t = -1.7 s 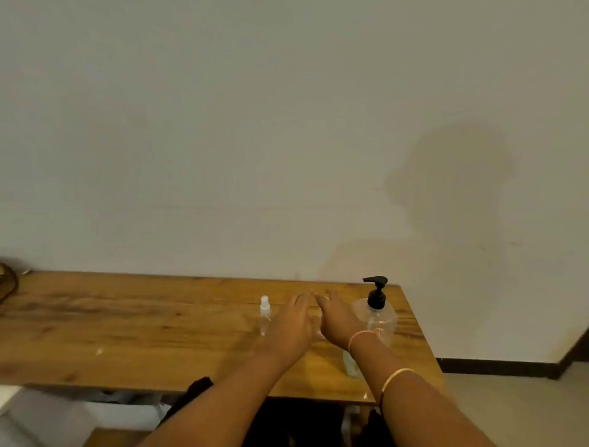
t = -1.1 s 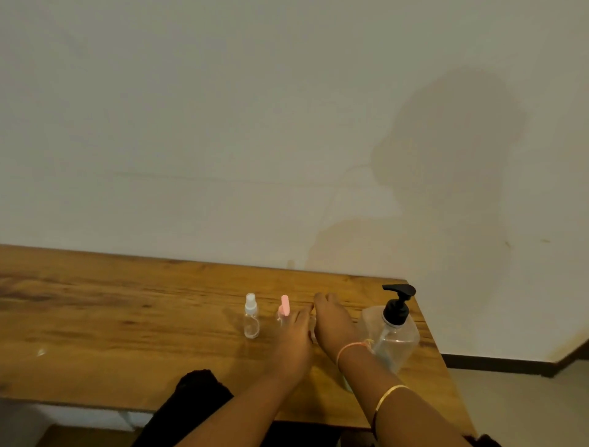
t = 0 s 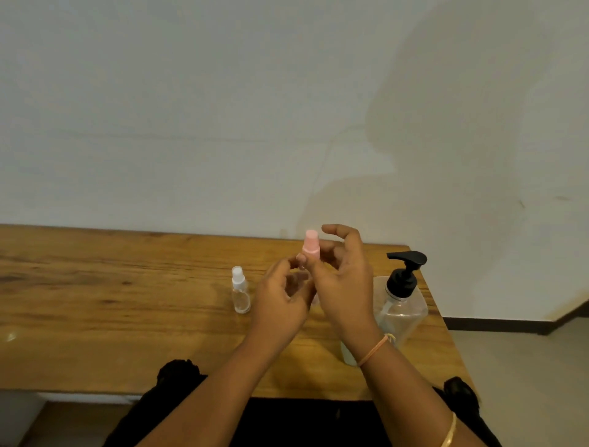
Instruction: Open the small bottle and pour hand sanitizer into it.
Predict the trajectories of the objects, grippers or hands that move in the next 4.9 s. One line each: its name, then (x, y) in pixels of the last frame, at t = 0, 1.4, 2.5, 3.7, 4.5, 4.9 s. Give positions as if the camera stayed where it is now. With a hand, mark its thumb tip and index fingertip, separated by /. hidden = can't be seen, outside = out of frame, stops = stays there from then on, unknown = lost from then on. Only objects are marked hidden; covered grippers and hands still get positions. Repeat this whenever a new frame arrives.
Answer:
small clear plastic bottle: (300, 281) (301, 315) (258, 311) (288, 327) (330, 299) (349, 277)
pink spray cap with dip tube: (311, 245) (311, 280) (351, 310) (323, 360) stops
large sanitizer bottle with black pump: (394, 313) (394, 313) (394, 313) (394, 313) (380, 331) (380, 326)
left hand: (317, 275)/(316, 259) (311, 314)/(308, 296) (266, 317)/(251, 290) (297, 337)/(285, 310) (350, 307)/(337, 275) (367, 291)/(357, 253)
right hand: (298, 251)/(317, 227) (297, 291)/(315, 258) (333, 312)/(347, 298) (324, 330)/(321, 324) (416, 271)/(414, 254) (411, 264)/(406, 243)

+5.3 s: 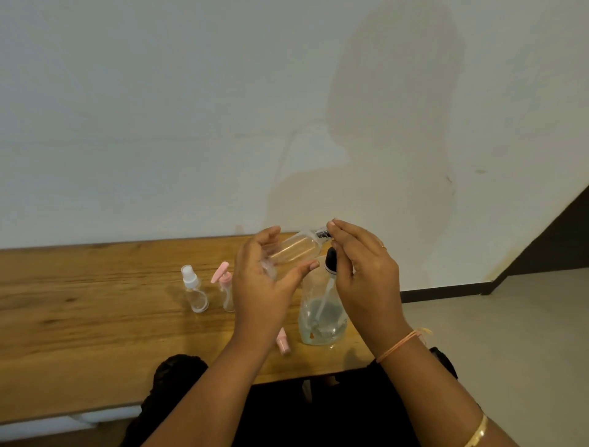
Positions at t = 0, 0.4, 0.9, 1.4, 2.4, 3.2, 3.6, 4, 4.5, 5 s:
small clear plastic bottle: (292, 250) (290, 252) (292, 257) (293, 259) (295, 260) stops
left hand: (319, 261)/(283, 226) (312, 266)/(301, 232) (317, 266)/(303, 234) (314, 269)/(303, 237) (320, 272)/(307, 236) (320, 269)/(307, 235) (317, 270)/(305, 238) (322, 265)/(307, 234) (322, 270)/(307, 239) (320, 272)/(305, 241)
right hand: (343, 241)/(333, 221) (343, 246)/(334, 223) (347, 250)/(336, 224) (348, 254)/(333, 229) (350, 249)/(339, 234) (347, 248)/(337, 232) (343, 248)/(335, 239) (348, 249)/(337, 233) stops

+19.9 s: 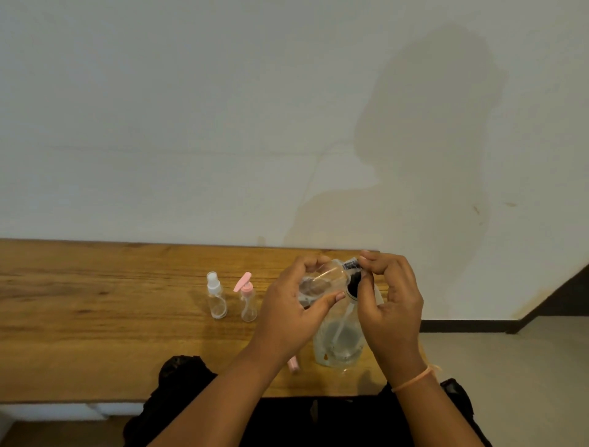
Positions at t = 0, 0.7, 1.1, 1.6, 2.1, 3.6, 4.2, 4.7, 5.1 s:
left hand: (346, 291)/(334, 261) (346, 292)/(335, 261) (347, 293)/(335, 263) (346, 295)/(334, 268) stops

